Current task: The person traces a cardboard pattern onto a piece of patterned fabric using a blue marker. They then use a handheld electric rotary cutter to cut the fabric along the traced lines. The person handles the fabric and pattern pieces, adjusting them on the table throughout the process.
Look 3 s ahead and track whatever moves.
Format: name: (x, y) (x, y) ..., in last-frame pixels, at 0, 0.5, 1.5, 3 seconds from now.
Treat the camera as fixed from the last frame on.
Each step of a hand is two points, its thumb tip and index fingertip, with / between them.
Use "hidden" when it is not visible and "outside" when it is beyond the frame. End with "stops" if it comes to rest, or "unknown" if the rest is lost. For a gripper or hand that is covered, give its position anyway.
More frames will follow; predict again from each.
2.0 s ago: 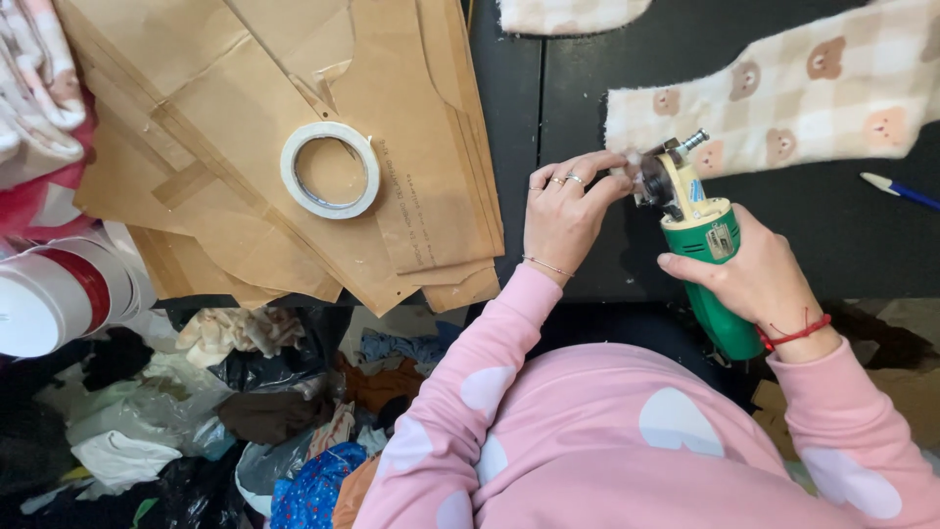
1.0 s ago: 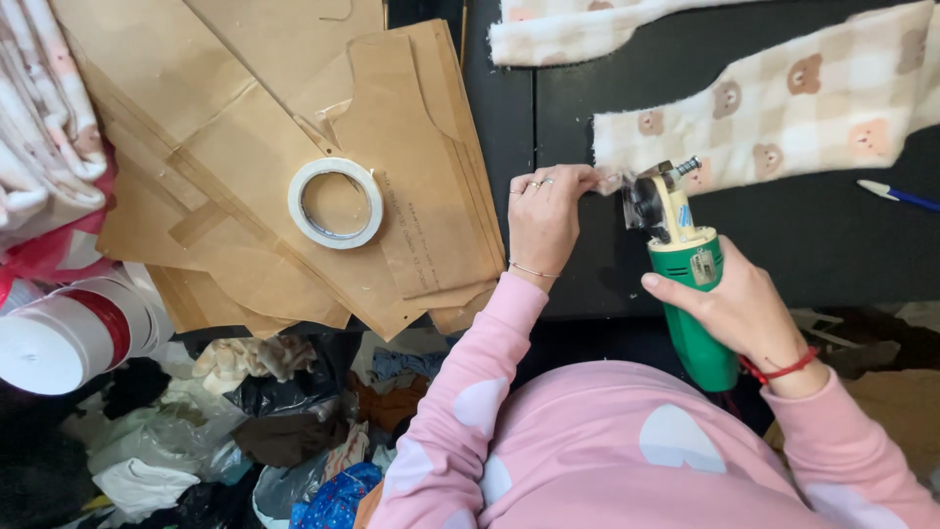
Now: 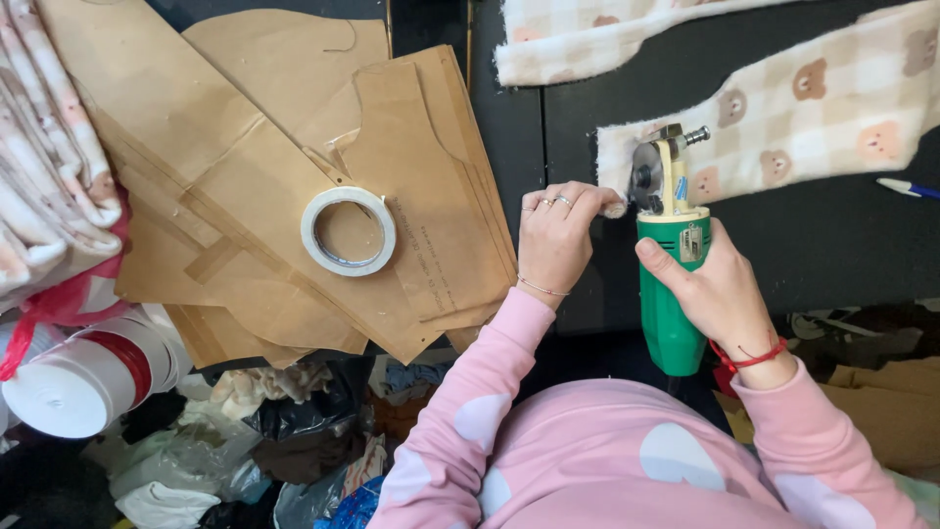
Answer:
green electric rotary cutter: (673, 253) (672, 235) hidden outside
cut bear-print fabric piece: (781, 118) (791, 112) (673, 132) (925, 49)
small fabric scrap: hidden (611, 170) (223, 510) hidden
left hand: (594, 206)/(611, 202) (591, 210)/(606, 205) (235, 512)/(226, 508) (768, 234)/(805, 233)
right hand: (644, 246)/(675, 229) (644, 221)/(671, 195) (698, 214)/(691, 210) outside

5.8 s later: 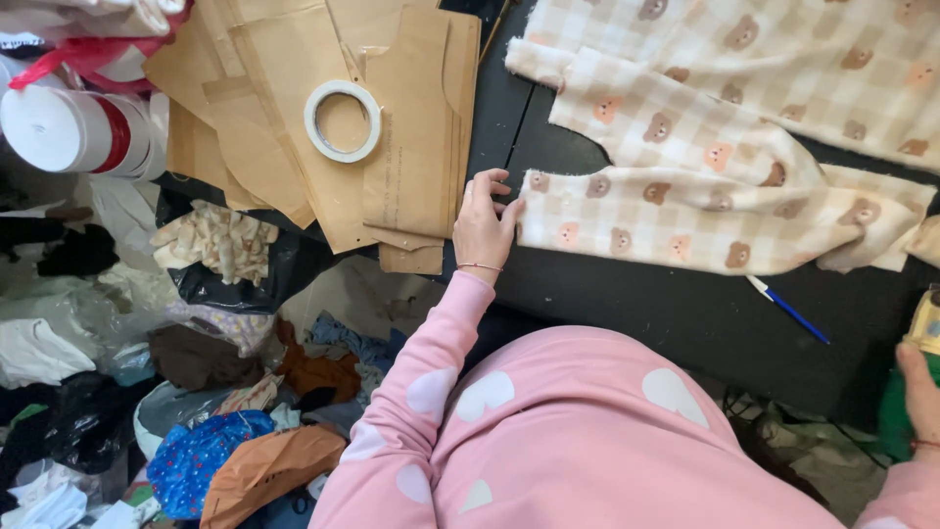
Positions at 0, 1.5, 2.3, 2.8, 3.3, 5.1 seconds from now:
green electric rotary cutter: (914, 375) (478, 325) (460, 297) (463, 274) (443, 258) hidden
cut bear-print fabric piece with neckline: (705, 223) (639, 193) (627, 190) (635, 188) (640, 179) (651, 205)
left hand: (520, 205)/(502, 181) (510, 254)/(510, 228) (506, 250)/(508, 229) (505, 248)/(505, 230) (498, 251)/(503, 233) (440, 289)/(441, 293)
right hand: (898, 356)/(905, 347) (551, 314)/(569, 289) (552, 289)/(571, 264) (570, 271)/(584, 229) (570, 255)/(579, 206) unknown

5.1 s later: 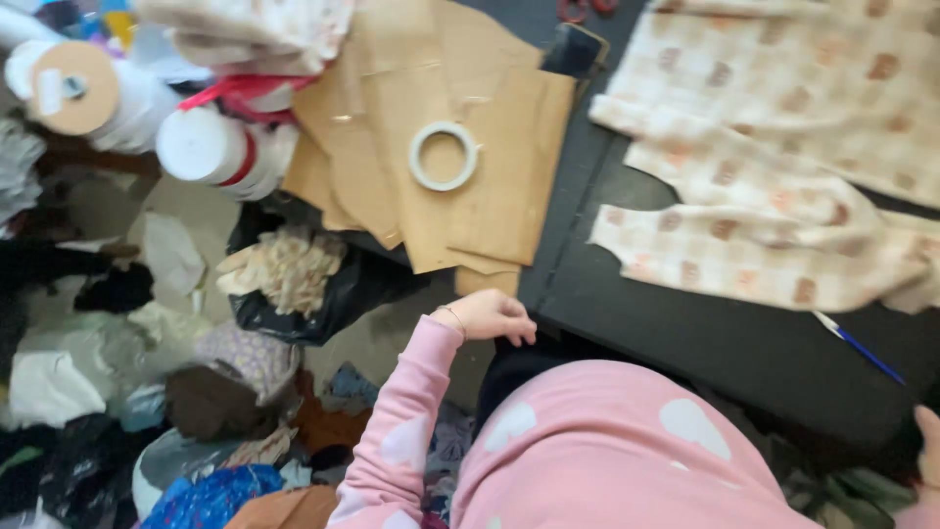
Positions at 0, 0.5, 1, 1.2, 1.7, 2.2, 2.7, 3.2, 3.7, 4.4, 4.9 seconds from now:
cut bear-print fabric piece: (764, 184) (764, 184) (801, 189) (798, 198) (858, 171) (901, 186) (823, 205) stops
cut bear-print fabric piece with neckline: (756, 262) (825, 271) (840, 238) (840, 238) (840, 238) (840, 238) (783, 268) (794, 274) (768, 280) (782, 281) (773, 281)
left hand: (530, 325)/(527, 330) (635, 242)/(619, 231) (715, 131)/(718, 98) (724, 130)/(731, 110) (807, 81)/(821, 45) (742, 98)/(760, 108) (646, 251)/(639, 233) (615, 255)/(612, 242) (597, 263)/(600, 253) (594, 257)/(588, 250) (597, 259)/(593, 249)

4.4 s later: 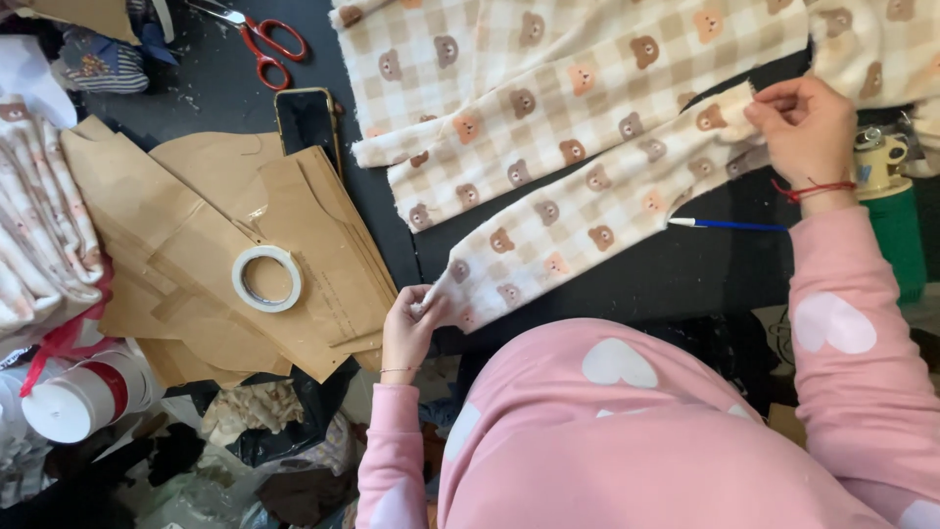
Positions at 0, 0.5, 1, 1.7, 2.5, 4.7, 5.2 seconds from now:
green electric rotary cutter: (889, 213) (889, 213) (889, 213) (889, 213) (889, 213) (889, 213) outside
cut bear-print fabric piece: (590, 118) (590, 118) (590, 118) (589, 127) (523, 271) hidden hidden
cut bear-print fabric piece with neckline: (595, 217) (592, 218) (618, 94) (614, 70) (534, 197) hidden outside
large bear-print fabric length: (558, 29) (558, 29) (558, 29) (558, 29) (558, 29) (558, 29) outside
left hand: (442, 302)/(437, 294) (443, 305)/(438, 294) (416, 181)/(411, 177) (414, 183)/(394, 178) (415, 263)/(427, 269) unknown
right hand: (753, 117)/(769, 110) (724, 138)/(760, 132) outside (797, 3)/outside (622, 225)/(586, 227) (814, 184)/(848, 158) (878, 222)/outside

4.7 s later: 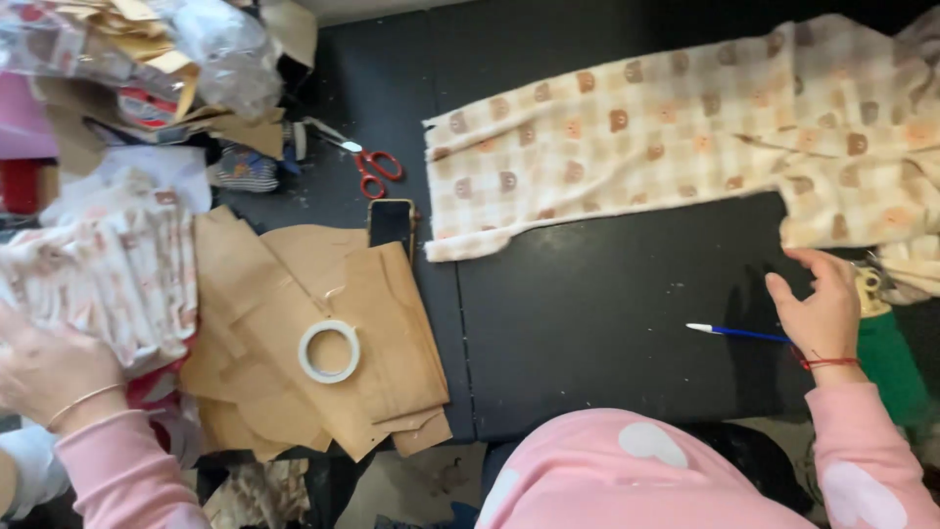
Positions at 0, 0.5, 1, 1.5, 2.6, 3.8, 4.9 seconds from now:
green electric rotary cutter: (886, 353) (868, 293) (812, 318) (800, 302) hidden (617, 299) (589, 356)
large bear-print fabric length: (690, 132) (696, 115) (704, 127) (688, 133) (528, 161) (594, 131) (686, 78)
long thin fabric strip: hidden hidden (616, 235) (588, 284) hidden hidden hidden
short fabric strip: hidden hidden hidden hidden hidden (527, 272) (421, 367)
right hand: (773, 279)/(794, 259) (834, 314)/(887, 299) (811, 316)/(779, 298) (774, 308)/(778, 283) unknown

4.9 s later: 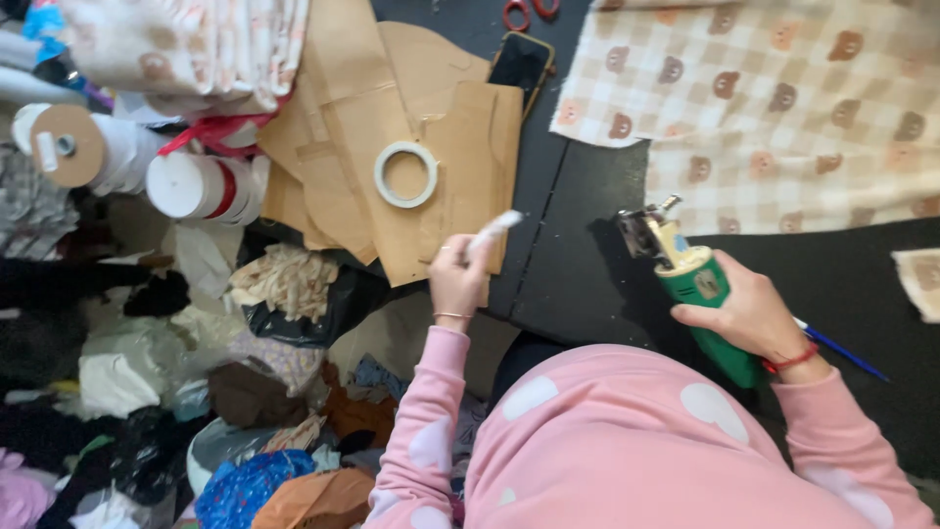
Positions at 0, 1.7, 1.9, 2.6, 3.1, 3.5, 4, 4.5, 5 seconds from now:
green electric rotary cutter: (698, 294) (783, 350) stops
large bear-print fabric length: (771, 118) (771, 118) (771, 118) outside (904, 155) (902, 154) (875, 167) outside (916, 161)
left hand: (484, 245)/(478, 249) (695, 161)/(695, 138) (582, 120)/(560, 94) (571, 88)/(561, 102) (546, 227)/(532, 238) (567, 241)/(561, 247) (571, 149)/(556, 150) (761, 88)/(732, 80) (823, 101)/(792, 89)

